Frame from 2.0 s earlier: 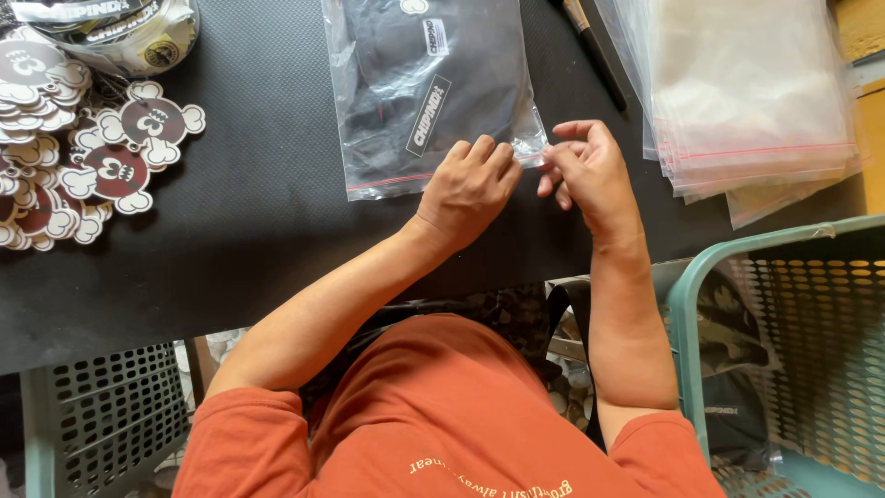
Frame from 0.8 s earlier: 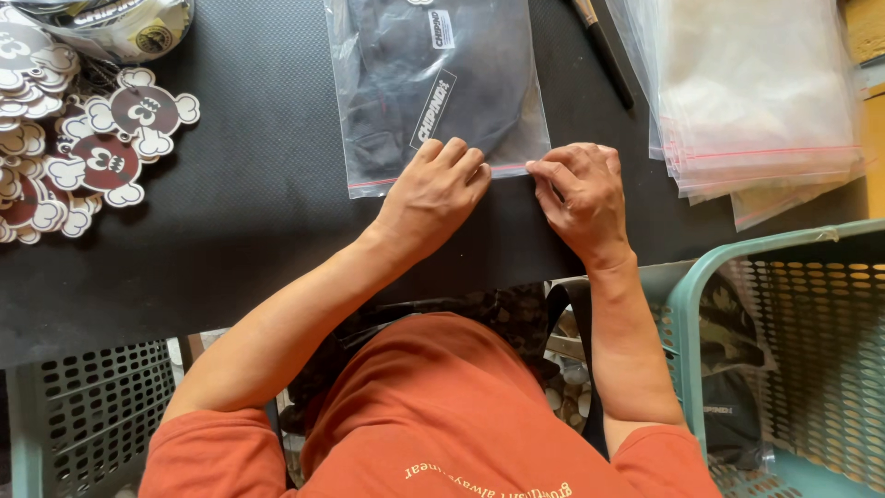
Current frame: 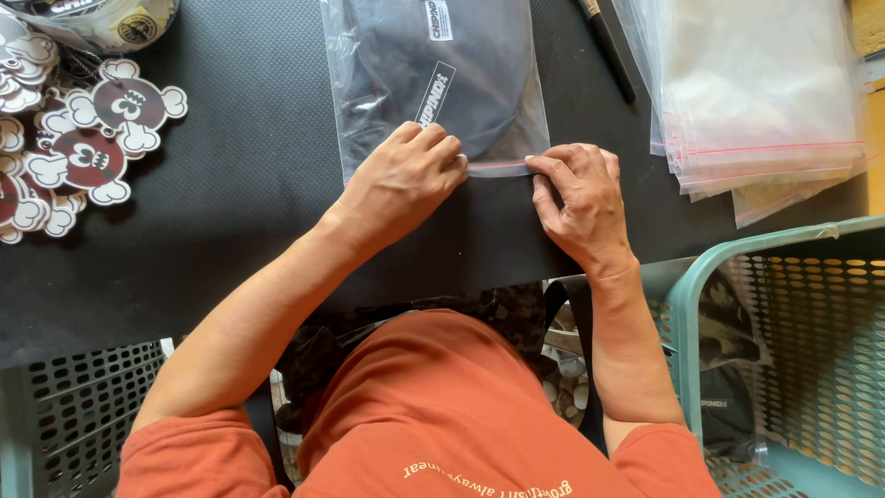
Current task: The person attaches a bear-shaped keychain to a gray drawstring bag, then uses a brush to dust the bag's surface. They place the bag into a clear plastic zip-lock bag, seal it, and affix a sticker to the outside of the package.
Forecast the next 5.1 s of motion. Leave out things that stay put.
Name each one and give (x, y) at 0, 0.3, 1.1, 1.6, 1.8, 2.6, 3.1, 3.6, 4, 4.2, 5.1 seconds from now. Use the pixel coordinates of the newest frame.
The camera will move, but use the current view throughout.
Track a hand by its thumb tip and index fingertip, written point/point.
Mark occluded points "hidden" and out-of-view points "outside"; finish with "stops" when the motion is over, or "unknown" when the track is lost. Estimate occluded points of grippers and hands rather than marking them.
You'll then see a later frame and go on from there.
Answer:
left hand: (461, 163)/(447, 171) (465, 159)/(451, 169) (470, 165)/(464, 175) (467, 167)/(462, 179) (466, 170)/(462, 181) (471, 175)/(468, 181) (472, 175)/(472, 177) (470, 177)/(472, 175) (467, 177)/(470, 175) (467, 177)/(472, 174) (461, 178)/(456, 181)
right hand: (537, 177)/(528, 162) (505, 181)/(518, 159) (513, 174)/(506, 167) (513, 178)/(504, 167) (514, 180)/(503, 166) (517, 187)/(500, 165) (516, 189)/(497, 163) (516, 190)/(494, 166) (522, 194)/(504, 167) (525, 190)/(508, 166) (523, 193)/(498, 169)

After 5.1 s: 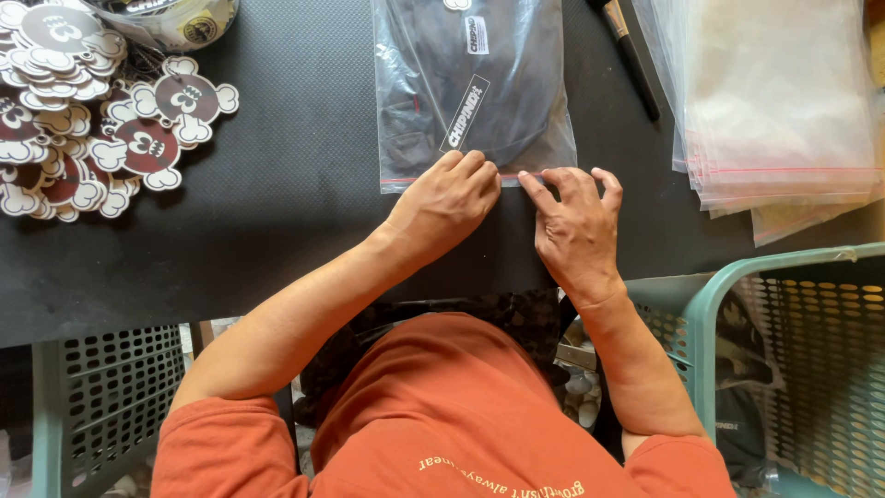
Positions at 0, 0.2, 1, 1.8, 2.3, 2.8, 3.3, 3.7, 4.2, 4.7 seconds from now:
right hand: (548, 202)/(525, 177) (542, 200)/(523, 177) (538, 204)/(518, 176) (554, 198)/(538, 170) (549, 200)/(532, 172) (546, 199)/(522, 176) (543, 204)/(520, 173) (535, 200)/(507, 175) stops

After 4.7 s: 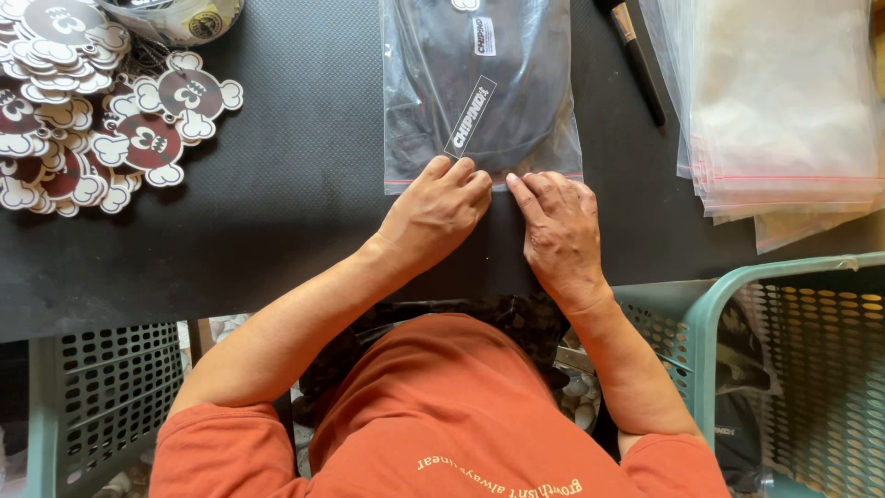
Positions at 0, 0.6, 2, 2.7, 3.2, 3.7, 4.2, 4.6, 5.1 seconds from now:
left hand: (477, 187)/(479, 195) (479, 187)/(479, 193) (482, 186)/(480, 187) (403, 205)/(380, 170) (411, 190)/(384, 146) (400, 184)/(394, 180) (397, 184)/(407, 177) (396, 184)/(402, 187) (386, 185)/(393, 192)
right hand: (534, 204)/(510, 176) (531, 204)/(510, 180) (568, 165)/(586, 171) (560, 177)/(573, 154) (439, 190)/(443, 152) (424, 167)/(433, 153) (440, 178)/(437, 175) (444, 179)/(438, 181) (449, 183)/(441, 188)

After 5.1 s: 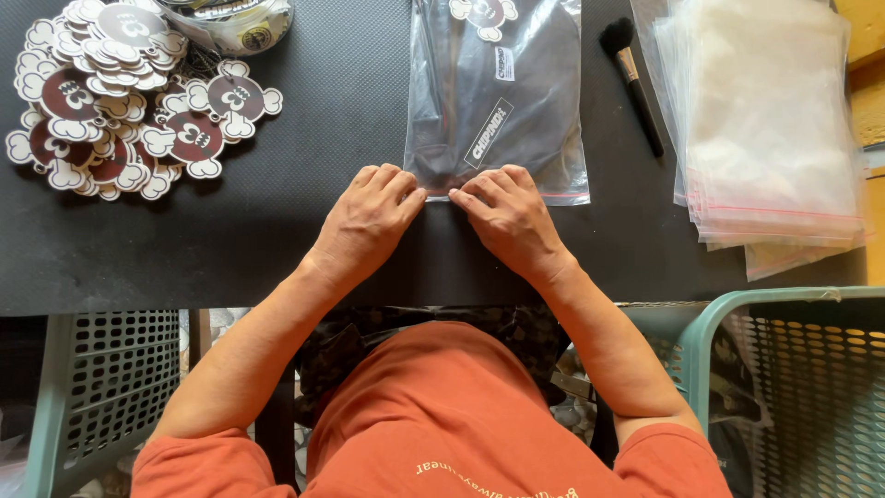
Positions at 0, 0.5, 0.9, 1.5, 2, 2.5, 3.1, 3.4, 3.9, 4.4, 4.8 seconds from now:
left hand: (409, 192)/(414, 200) (407, 195)/(410, 205) (408, 196)/(409, 204) (406, 197)/(409, 202) (397, 196)/(406, 193) (400, 200)/(404, 199) (409, 212)/(417, 194) (413, 213)/(417, 204) (419, 215)/(426, 196) (421, 212)/(433, 195) (422, 209)/(433, 197)
right hand: (467, 194)/(459, 198) (468, 197)/(456, 194) (470, 198)/(457, 197) (464, 199)/(450, 198) (465, 198)/(451, 199) (464, 200)/(451, 199) (463, 200)/(451, 199) (464, 200)/(451, 199) (479, 200)/(465, 194) (489, 201)/(482, 193) (489, 204)/(480, 193)

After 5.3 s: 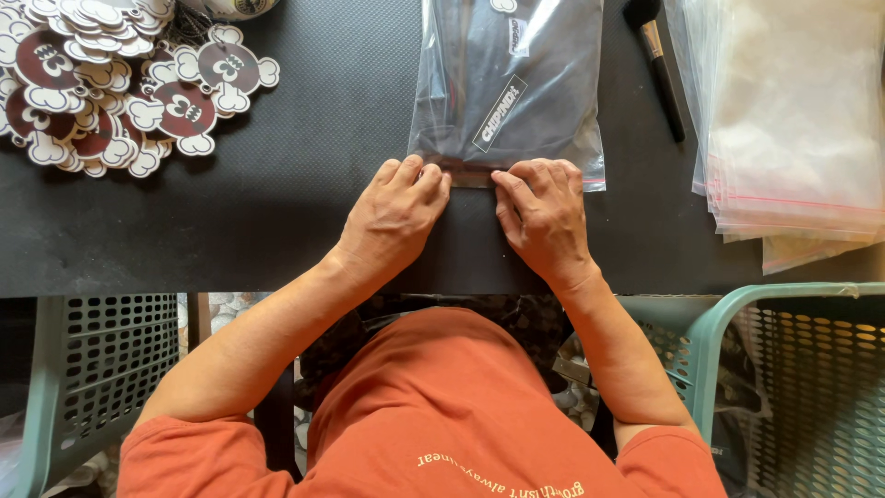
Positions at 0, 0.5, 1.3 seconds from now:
left hand: (433, 193)/(446, 179) (445, 195)/(454, 177) (454, 191)/(465, 178)
right hand: (502, 187)/(497, 176) (520, 189)/(515, 178) (518, 189)/(514, 178)

